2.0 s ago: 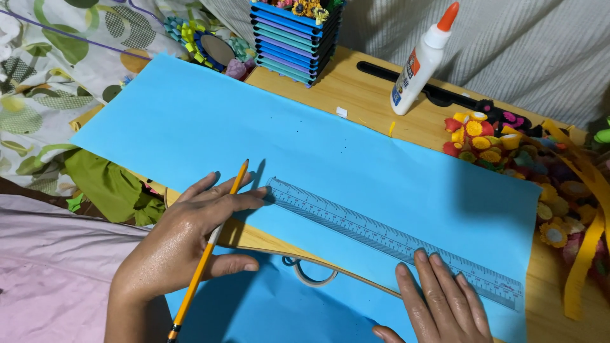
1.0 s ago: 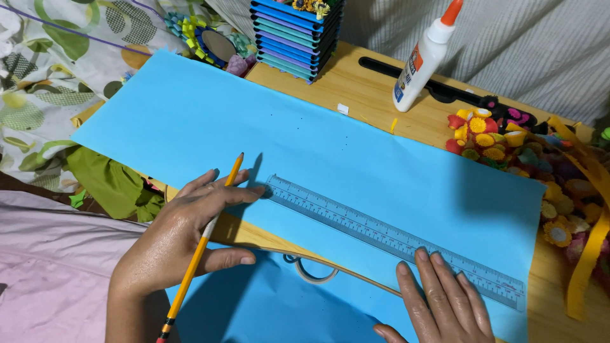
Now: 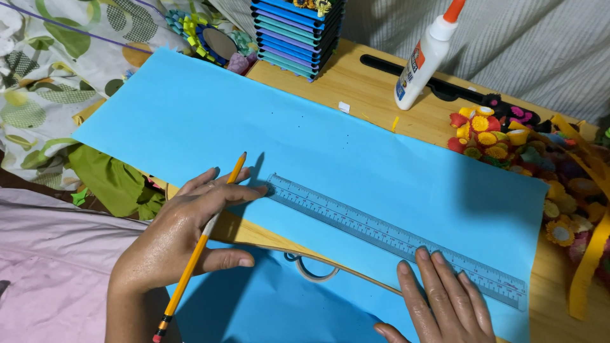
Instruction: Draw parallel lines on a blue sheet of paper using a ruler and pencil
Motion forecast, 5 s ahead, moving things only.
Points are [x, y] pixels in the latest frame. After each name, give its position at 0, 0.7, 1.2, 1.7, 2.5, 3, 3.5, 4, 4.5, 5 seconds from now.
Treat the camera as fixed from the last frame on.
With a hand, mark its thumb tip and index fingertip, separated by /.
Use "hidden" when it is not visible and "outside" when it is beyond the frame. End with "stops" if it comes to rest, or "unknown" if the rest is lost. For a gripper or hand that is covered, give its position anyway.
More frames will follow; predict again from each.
yellow pencil: [202, 243] [206, 230] [206, 217] [206, 223] [211, 229] [210, 215] [209, 204] [423, 183] [495, 213] [497, 217]
clear plastic ruler: [395, 241] [387, 235] [379, 233] [382, 235] [388, 236] [380, 232] [375, 231] [388, 236] stops
left hand: [253, 262]/[262, 194] [252, 256]/[263, 193] [245, 253]/[260, 194] [248, 254]/[264, 190] [255, 254]/[266, 194] [248, 251]/[262, 195] [255, 230]/[258, 181] [491, 203]/[487, 227] [534, 261]/[529, 259] [537, 268]/[533, 265]
right hand: [370, 324]/[401, 261] [367, 322]/[396, 259] [363, 323]/[397, 259] [365, 324]/[396, 262] [370, 321]/[399, 260] [369, 310]/[395, 251] [385, 265]/[370, 234] [391, 264]/[391, 242] [386, 261]/[395, 244] [389, 261]/[396, 244]

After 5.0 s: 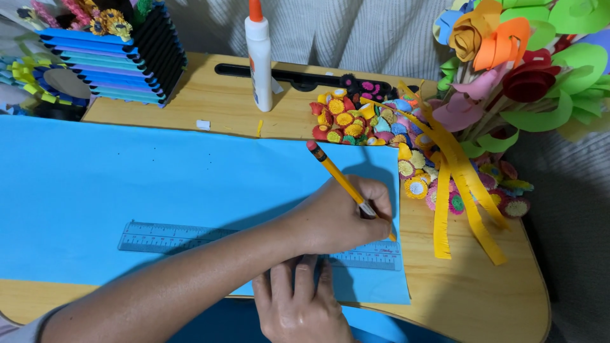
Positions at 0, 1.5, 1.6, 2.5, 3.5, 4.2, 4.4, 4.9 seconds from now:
yellow pencil: [353, 192] [201, 177] [179, 177] [3, 174] [132, 156] [149, 162] [154, 167] [138, 167]
clear plastic ruler: [257, 245] [272, 248] [271, 246] [266, 245] [260, 256] [271, 214] [281, 200] [276, 197]
long light blue paper sheet: [172, 201] [172, 201] [172, 201] [172, 201] [162, 215] [181, 186] [183, 188] [209, 190]
left hand: [393, 228]/[389, 227] [237, 222]/[227, 224] [221, 222]/[209, 223] [82, 216]/[78, 222] [142, 139]/[148, 136] [162, 141]/[163, 135] [169, 148]/[171, 145] [162, 175]/[174, 139]
right hand: [264, 270]/[269, 250] [281, 264]/[250, 243] [279, 267]/[249, 244] [289, 266]/[252, 246] [273, 311]/[277, 274] [273, 289]/[279, 234] [271, 291]/[279, 220] [269, 278]/[280, 217]

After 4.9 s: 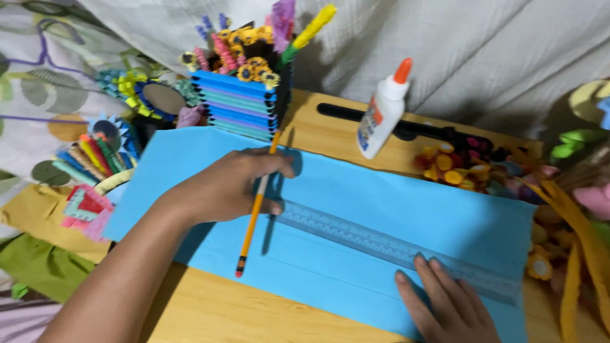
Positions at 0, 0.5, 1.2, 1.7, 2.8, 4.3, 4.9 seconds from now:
yellow pencil: [258, 202] [251, 198] [245, 195] [247, 192] [249, 192] [233, 196] [231, 194]
clear plastic ruler: [395, 252] [388, 250] [384, 247] [385, 246] [384, 248] [371, 245] [370, 245]
left hand: [280, 212]/[292, 178] [269, 212]/[280, 181] [266, 212]/[275, 179] [264, 213]/[273, 175] [266, 213]/[274, 173] [260, 212]/[272, 176] [256, 213]/[270, 173]
right hand: [377, 335]/[391, 270] [382, 323]/[395, 270] [386, 314]/[395, 267] [388, 314]/[397, 268] [394, 311]/[398, 268] [373, 335]/[391, 272] outside/[393, 276]

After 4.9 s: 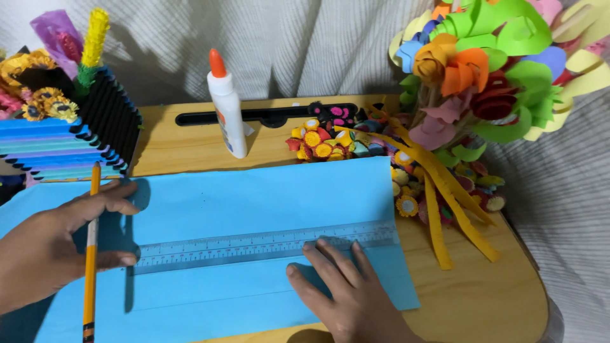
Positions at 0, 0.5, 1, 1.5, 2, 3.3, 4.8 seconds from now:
yellow pencil: [91, 252] [89, 253] [90, 255] [93, 255] [97, 254] [104, 250] [95, 255]
clear plastic ruler: [265, 247] [263, 248] [265, 248] [270, 247] [278, 248] [273, 245] [271, 246]
right hand: outside/[290, 270] outside/[290, 271] outside/[291, 273] [290, 341]/[289, 272] outside/[290, 269] outside/[269, 253] [278, 319]/[287, 250]

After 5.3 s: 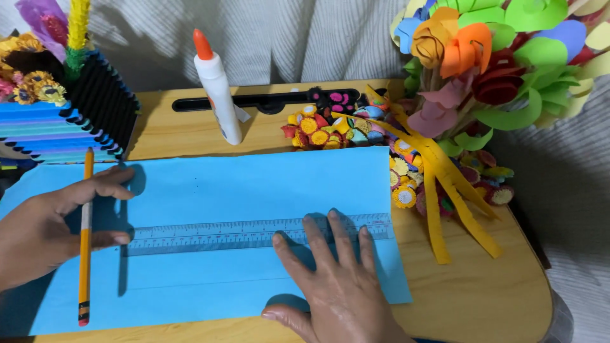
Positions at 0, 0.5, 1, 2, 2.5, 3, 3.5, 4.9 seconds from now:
yellow pencil: [86, 235] [88, 235] [87, 237] [91, 238] [94, 236] [12, 225] [314, 191] [356, 234]
left hand: [129, 238]/[135, 198] [130, 240]/[137, 200] [129, 241]/[132, 203] [129, 244]/[131, 205] [131, 242]/[136, 200] [79, 183]/[123, 162] [367, 165]/[361, 177] [348, 216]/[371, 199]
right hand: [264, 308]/[276, 238] [263, 308]/[276, 237] [264, 310]/[277, 238] [260, 323]/[268, 238] [252, 327]/[268, 237] [250, 328]/[265, 239] [249, 332]/[273, 245] [248, 333]/[269, 242]

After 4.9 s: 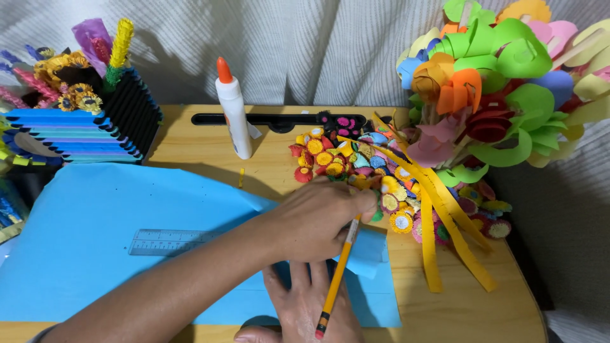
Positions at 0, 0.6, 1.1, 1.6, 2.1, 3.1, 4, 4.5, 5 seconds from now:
yellow pencil: [347, 250] [310, 230] [339, 216] [365, 233] [368, 204] [341, 200] [329, 228] [293, 198] [338, 198]
left hand: [340, 232]/[364, 218] [299, 199]/[325, 175] [354, 199]/[354, 182] [365, 215]/[382, 200] [375, 200]/[385, 169] [357, 194]/[341, 168] [370, 199]/[351, 200] [331, 164]/[316, 164] [372, 219]/[374, 221]
right hand: [236, 336]/[264, 251] [232, 333]/[266, 250] [233, 340]/[266, 249] [232, 341]/[274, 259] [231, 336]/[269, 251] [229, 338]/[267, 253] stops

